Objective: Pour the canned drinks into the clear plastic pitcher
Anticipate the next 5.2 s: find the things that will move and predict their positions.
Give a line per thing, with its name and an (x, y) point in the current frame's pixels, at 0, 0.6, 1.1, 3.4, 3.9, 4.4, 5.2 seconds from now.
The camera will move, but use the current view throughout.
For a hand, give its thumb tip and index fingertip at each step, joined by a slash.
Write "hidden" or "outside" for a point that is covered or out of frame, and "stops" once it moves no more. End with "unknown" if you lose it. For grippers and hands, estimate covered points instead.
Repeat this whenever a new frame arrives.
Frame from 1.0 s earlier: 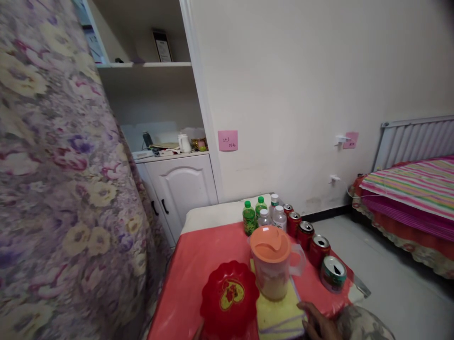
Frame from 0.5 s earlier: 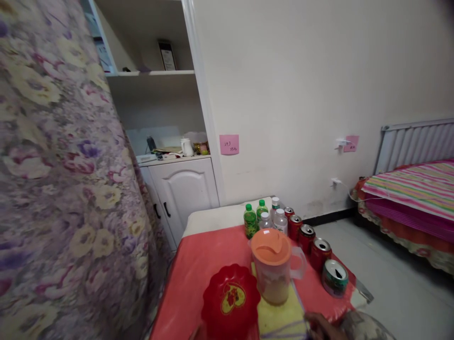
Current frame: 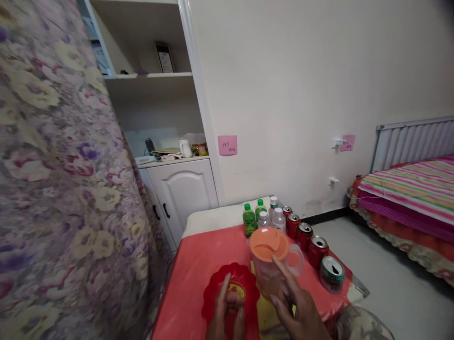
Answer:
left hand: (236, 301)/(228, 274) (238, 283)/(210, 257) (237, 281)/(206, 254) unknown
right hand: (275, 295)/(272, 262) (274, 271)/(284, 233) (273, 268)/(277, 232) (337, 310)/(330, 302) (346, 298)/(346, 285) (314, 277)/(314, 264) (288, 264)/(293, 264)

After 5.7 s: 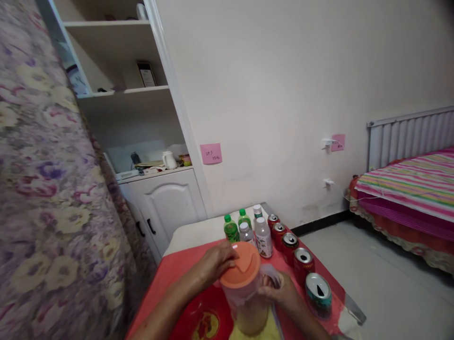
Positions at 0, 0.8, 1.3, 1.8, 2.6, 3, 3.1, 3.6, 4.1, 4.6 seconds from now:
left hand: (237, 262)/(238, 263) (240, 272)/(246, 273) (236, 263)/(245, 255) (226, 272)/(221, 249) (250, 270)/(244, 272) (249, 272)/(243, 273) (248, 272)/(245, 274) (253, 266)/(250, 272) (249, 271)/(244, 275) (251, 269)/(247, 274)

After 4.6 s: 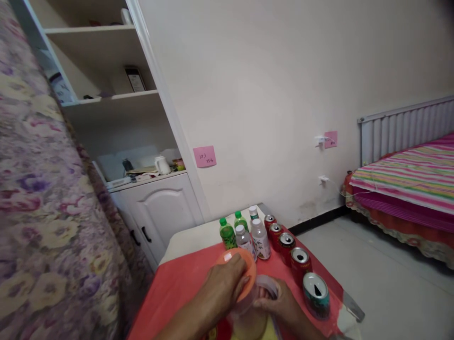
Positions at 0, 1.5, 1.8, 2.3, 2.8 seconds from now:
left hand: (245, 274)/(243, 281) (239, 275)/(239, 275) (223, 262)/(224, 251) (236, 315)/(211, 266) (241, 320)/(224, 269)
right hand: (252, 305)/(262, 299) (253, 300)/(263, 296) (256, 301)/(264, 293) (266, 293)/(265, 282) (225, 272)/(230, 264)

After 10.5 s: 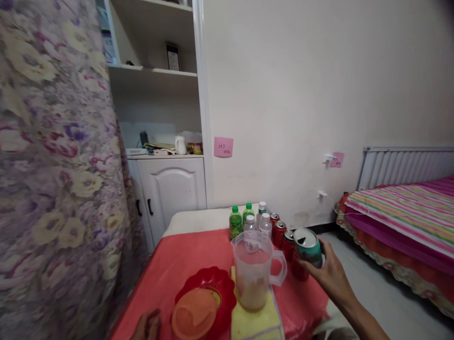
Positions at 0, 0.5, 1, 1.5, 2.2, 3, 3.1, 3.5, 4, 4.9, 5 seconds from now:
teal drink can: (309, 248) (285, 232) (273, 231) (271, 231) (272, 220) (271, 212) (271, 212) (271, 213) stops
right hand: (303, 258)/(310, 239) (286, 244)/(285, 223) (281, 243)/(273, 222) (279, 240)/(271, 221) (281, 227)/(273, 210) (278, 220)/(271, 202) (278, 220)/(271, 202) (279, 219)/(271, 201) (282, 219)/(271, 202) (280, 218)/(267, 204) (280, 218)/(267, 204)

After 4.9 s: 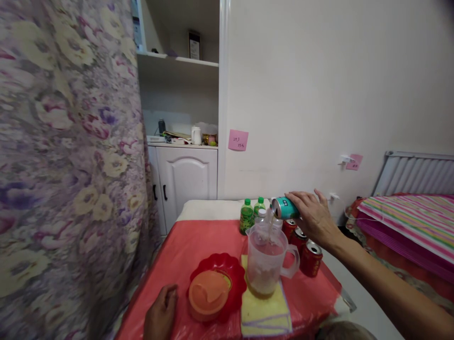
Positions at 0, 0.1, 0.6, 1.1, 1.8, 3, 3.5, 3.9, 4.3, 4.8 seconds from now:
teal drink can: (285, 208) (285, 208) (284, 208) (282, 209) (278, 216) (268, 231) (269, 231) (273, 227) (284, 222) (238, 295)
right hand: (298, 212)/(285, 197) (298, 212)/(285, 197) (297, 210)/(284, 197) (293, 209)/(281, 198) (290, 214)/(274, 204) (273, 229)/(260, 223) (279, 226)/(261, 220) (287, 227)/(270, 214) (281, 236)/(283, 210) (235, 325)/(233, 275)

